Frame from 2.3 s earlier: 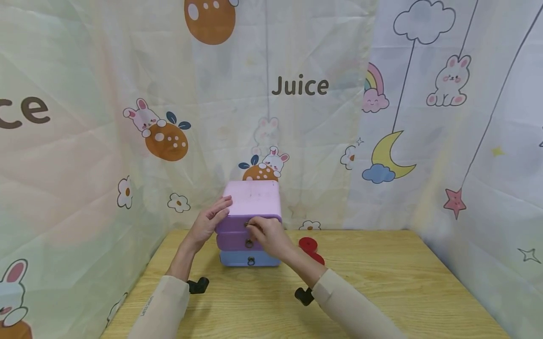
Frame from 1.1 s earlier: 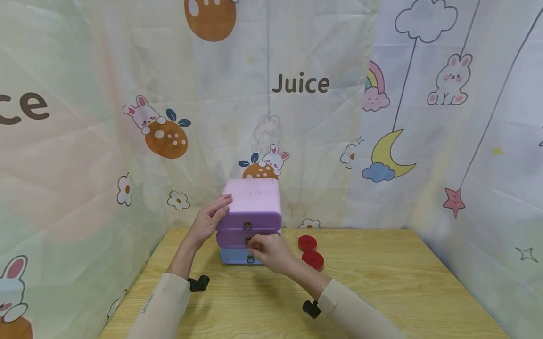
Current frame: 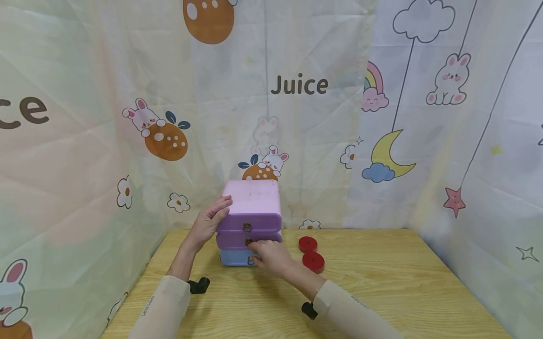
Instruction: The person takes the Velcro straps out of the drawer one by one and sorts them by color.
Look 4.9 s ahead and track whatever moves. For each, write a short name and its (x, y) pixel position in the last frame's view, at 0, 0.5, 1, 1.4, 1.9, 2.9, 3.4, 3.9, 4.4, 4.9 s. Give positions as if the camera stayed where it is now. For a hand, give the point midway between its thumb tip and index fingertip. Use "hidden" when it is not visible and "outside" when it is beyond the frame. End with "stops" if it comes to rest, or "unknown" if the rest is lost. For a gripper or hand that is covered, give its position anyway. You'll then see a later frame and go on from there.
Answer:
purple plastic drawer: (243, 241) (243, 241) (243, 241) (242, 241) (243, 241) (244, 249) (243, 254) (243, 257) (244, 261) (243, 263)
right hand: (250, 256) (252, 252) (250, 249) (246, 249) (246, 251) (245, 265) (244, 271) (243, 276) (244, 282) (244, 285)

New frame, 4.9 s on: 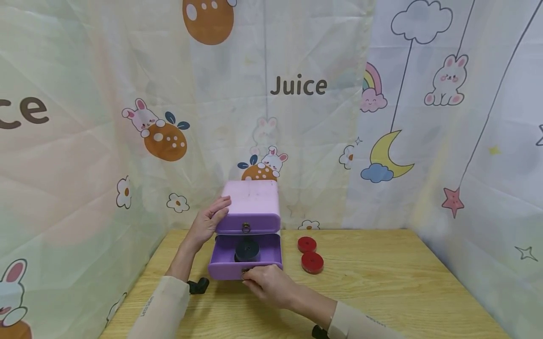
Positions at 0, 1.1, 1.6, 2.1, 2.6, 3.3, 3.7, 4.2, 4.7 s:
right hand: (244, 284) (242, 258) (246, 253) (246, 254) (247, 256) (249, 259) (248, 259) (248, 257) (253, 255)

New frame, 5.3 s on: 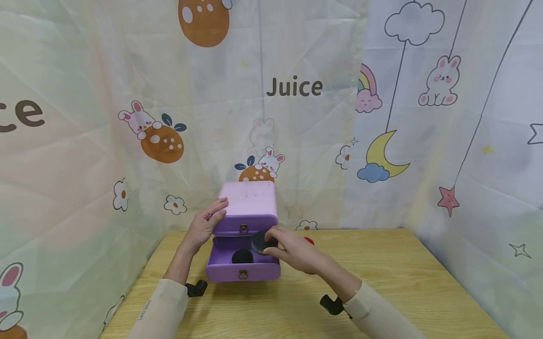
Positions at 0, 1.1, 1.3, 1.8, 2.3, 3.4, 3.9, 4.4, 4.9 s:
black Velcro strap roll: (264, 243) (293, 238) (298, 235) (309, 234) (314, 234) (322, 241) stops
right hand: (266, 250) (295, 243) (300, 241) (312, 240) (317, 239) (325, 245) (325, 247) (320, 242) (298, 220)

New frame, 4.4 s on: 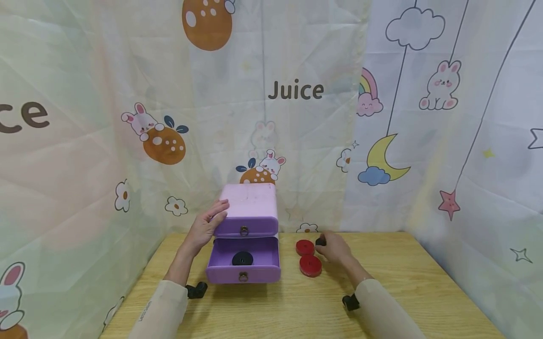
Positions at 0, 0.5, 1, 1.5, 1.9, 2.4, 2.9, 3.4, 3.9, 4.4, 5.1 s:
right hand: (320, 244) (299, 223) (286, 216) (270, 223) (258, 234) (246, 246) (240, 252) (242, 258) (245, 265) stops

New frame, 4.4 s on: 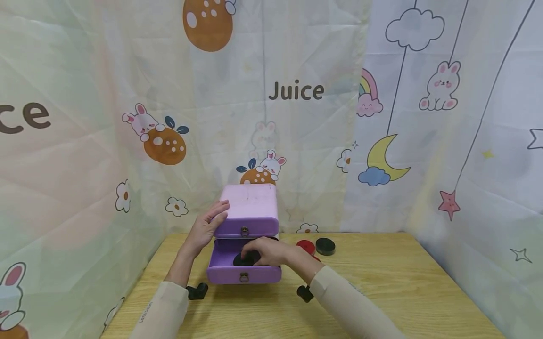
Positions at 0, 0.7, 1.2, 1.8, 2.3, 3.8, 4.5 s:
black Velcro strap roll: (244, 259) (245, 258) (247, 254) (267, 248) (283, 245) (329, 258) (330, 262)
right hand: (248, 266) (247, 265) (250, 262) (271, 252) (286, 251) (333, 265) (333, 269)

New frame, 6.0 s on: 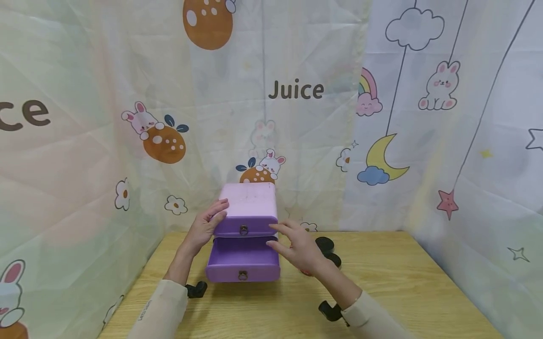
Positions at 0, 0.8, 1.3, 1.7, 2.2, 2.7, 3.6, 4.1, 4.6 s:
purple plastic drawer: (243, 263) (243, 263) (243, 263) (242, 263) (242, 260) (241, 250) (242, 244) stops
right hand: (270, 237) (247, 267) (242, 291) (246, 291) (242, 278) (243, 263) (248, 255) stops

